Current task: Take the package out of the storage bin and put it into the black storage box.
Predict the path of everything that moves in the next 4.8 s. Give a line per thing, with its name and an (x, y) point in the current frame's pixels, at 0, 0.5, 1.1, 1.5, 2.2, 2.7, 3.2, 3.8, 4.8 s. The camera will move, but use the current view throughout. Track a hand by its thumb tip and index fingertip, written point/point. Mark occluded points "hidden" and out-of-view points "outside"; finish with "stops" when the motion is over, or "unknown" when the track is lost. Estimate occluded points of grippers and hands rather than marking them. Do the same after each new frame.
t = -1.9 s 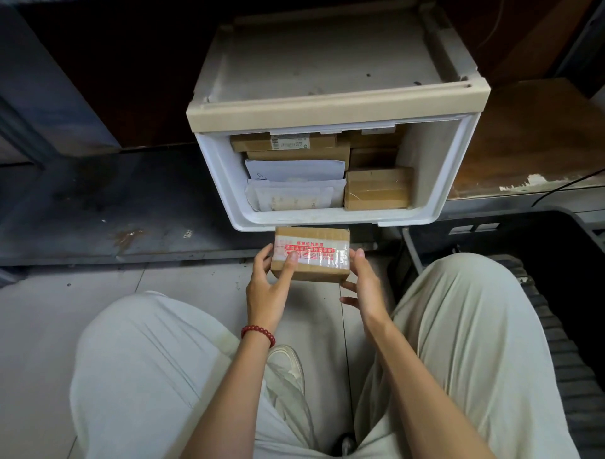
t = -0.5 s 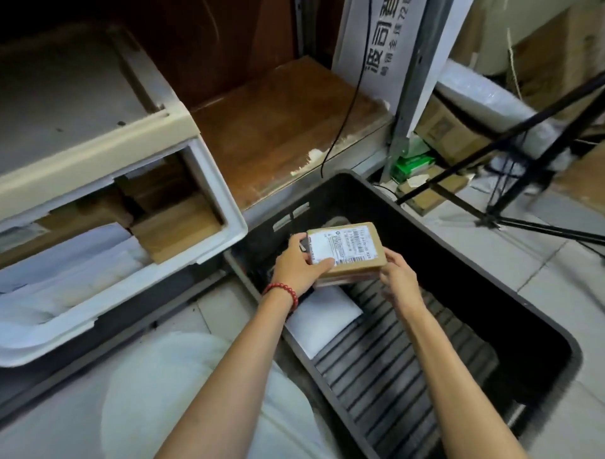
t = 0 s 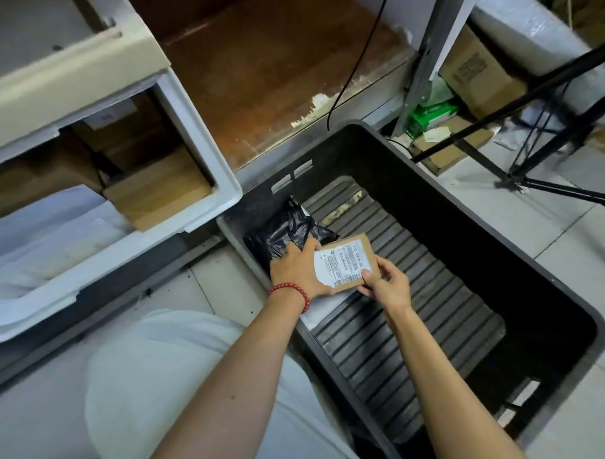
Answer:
small cardboard box with red-printed tape and white label: (342, 264) (326, 274) (307, 303) stops
cardboard box with scribbled label: (159, 189) (159, 189) (159, 189) (159, 189) (159, 189) (159, 189) (156, 184) (153, 193) (19, 263)
left hand: (337, 291)/(319, 249) (313, 297)/(299, 254) (288, 239)/(276, 222) (119, 252)/(103, 230) (52, 257)/(28, 233) (126, 218)/(103, 193) (129, 208)/(96, 174) (122, 208)/(92, 185) outside
right hand: (364, 273)/(369, 260) (345, 270)/(353, 257) (318, 257)/(329, 230) (171, 252)/(186, 209) (127, 236)/(141, 197) (151, 205)/(164, 173) (165, 190)/(181, 144) (149, 205)/(180, 144) (84, 259)/(125, 224)

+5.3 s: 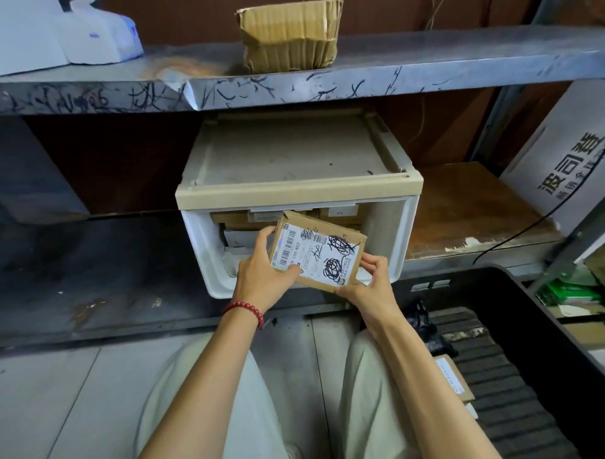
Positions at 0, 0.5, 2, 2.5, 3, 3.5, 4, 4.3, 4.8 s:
cardboard box with scribbled label: (317, 253) (312, 245) (416, 290) (476, 334) (440, 327) (411, 321) stops
left hand: (295, 265)/(280, 227) (296, 270)/(261, 228) (398, 281)/(382, 268) (446, 317)/(455, 301) (438, 338)/(425, 294) (415, 332)/(401, 295) (410, 323)/(399, 294) (378, 310)/(364, 288) (286, 266)/(274, 241)
right hand: (333, 290)/(353, 260) (335, 268)/(351, 239) (445, 303)/(445, 295) (491, 349)/(505, 362) (438, 347)/(468, 347) (420, 345)/(436, 341) (424, 343)/(446, 333) (407, 324)/(429, 307) (319, 267)/(332, 244)

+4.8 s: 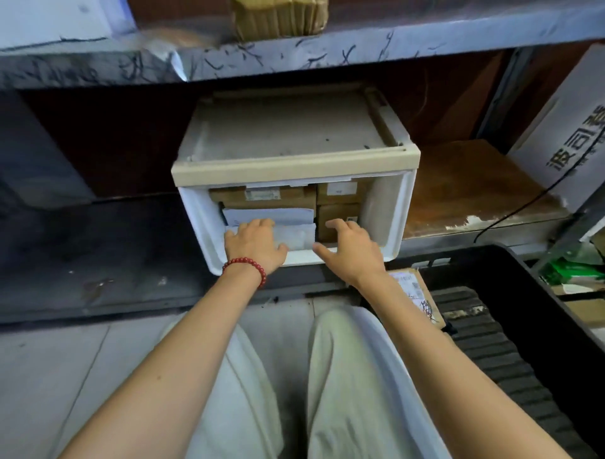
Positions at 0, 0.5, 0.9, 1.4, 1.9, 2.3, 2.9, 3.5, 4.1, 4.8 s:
small white padded mailer: (286, 238) (286, 238) (286, 238) (276, 241) (289, 249) (284, 240) (289, 254) (281, 248) (353, 256) (509, 376)
left hand: (283, 240)/(271, 217) (252, 249)/(242, 227) (266, 250)/(258, 224) (253, 240)/(261, 237) (269, 232)/(265, 214) (245, 237)/(225, 216) (262, 277)/(255, 235) (247, 231)/(247, 231) (327, 236)/(326, 231) (479, 330)/(487, 299)
right hand: (314, 241)/(328, 219) (316, 249)/(324, 230) (295, 252)/(300, 232) (298, 251)/(306, 229) (314, 240)/(324, 239) (315, 235)/(327, 229) (321, 241)/(330, 239) (310, 231)/(315, 239) (384, 257)/(385, 252) (540, 385)/(562, 397)

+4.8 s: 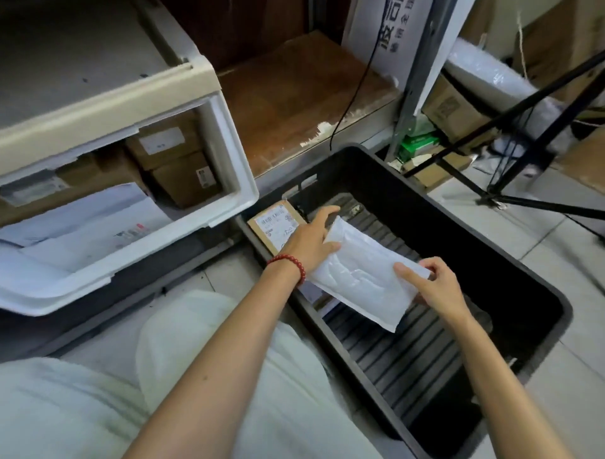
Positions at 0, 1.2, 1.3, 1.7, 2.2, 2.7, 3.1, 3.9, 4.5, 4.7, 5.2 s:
small white padded mailer: (367, 274) (369, 345) stops
large white plastic mailer with red mark: (90, 232) (90, 232) (90, 232) (90, 232) (90, 232) (90, 232) (94, 230) (70, 228) (71, 231) (84, 254) (77, 253)
left hand: (339, 242)/(339, 209) (310, 241)/(305, 234) (284, 225)/(279, 212) (87, 236)/(87, 225) (67, 268)/(41, 243) (75, 254)/(55, 227) (67, 251)/(76, 248) (10, 220)/(12, 218) outside (4, 270)/outside (63, 287)/(4, 250)
right hand: (394, 266)/(411, 266) (349, 280)/(361, 261) (326, 248)/(336, 235) (136, 217)/(152, 203) (128, 233)/(143, 207) (139, 222)/(149, 196) (148, 225)/(143, 213) (136, 203)/(133, 190) (154, 205)/(161, 194) (155, 223)/(174, 193) (138, 200)/(163, 194)

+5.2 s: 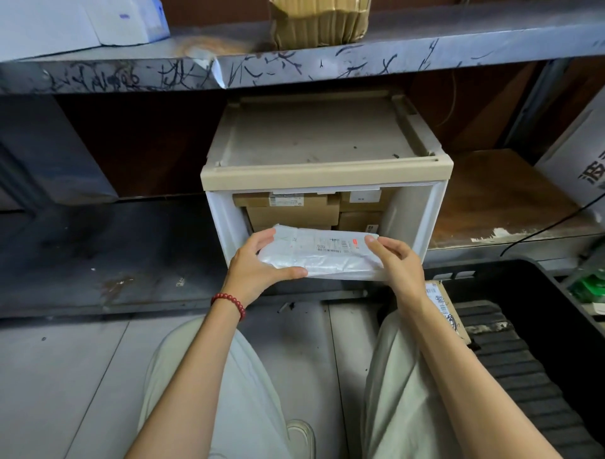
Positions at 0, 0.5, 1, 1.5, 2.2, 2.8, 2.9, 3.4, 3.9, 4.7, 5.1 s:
large white plastic mailer with red mark: (323, 253) (334, 249) (363, 245) (575, 365) outside outside outside outside hidden hidden hidden
left hand: (306, 270)/(277, 231) (285, 245)/(277, 234) (313, 236)/(310, 223) (530, 310)/(535, 275) (501, 437)/(535, 427) (516, 399)/(517, 381) (512, 376)/(513, 357) (382, 252)/(374, 230) (284, 248)/(271, 225) (276, 234)/(251, 205) (275, 224)/(251, 193)
right hand: (369, 235)/(375, 237) (372, 236)/(376, 238) (408, 248)/(419, 229) (600, 381)/outside outside outside outside (441, 281)/(459, 274) (324, 249)/(346, 226) (315, 235)/(339, 208) (308, 226)/(334, 198)

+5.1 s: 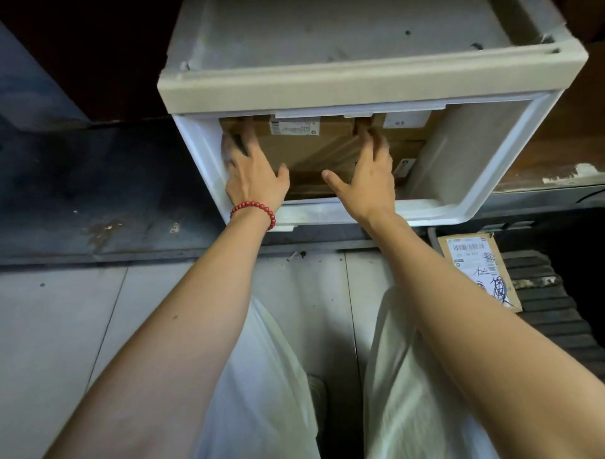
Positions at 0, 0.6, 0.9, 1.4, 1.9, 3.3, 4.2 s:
flat cardboard box with white stickers: (293, 127) (293, 129) (293, 130) (293, 132) (324, 148) (344, 202) (412, 237)
left hand: (281, 163)/(245, 117) (286, 164)/(264, 127) (292, 159)/(274, 127) (304, 168)/(294, 136) (260, 156)/(251, 146) (284, 221)/(264, 176) (373, 236)/(332, 188)
right hand: (327, 166)/(365, 123) (320, 158)/(360, 133) (331, 147)/(358, 132) (350, 138)/(358, 140) (390, 166)/(395, 153) (409, 226)/(398, 211) (451, 242)/(465, 228)

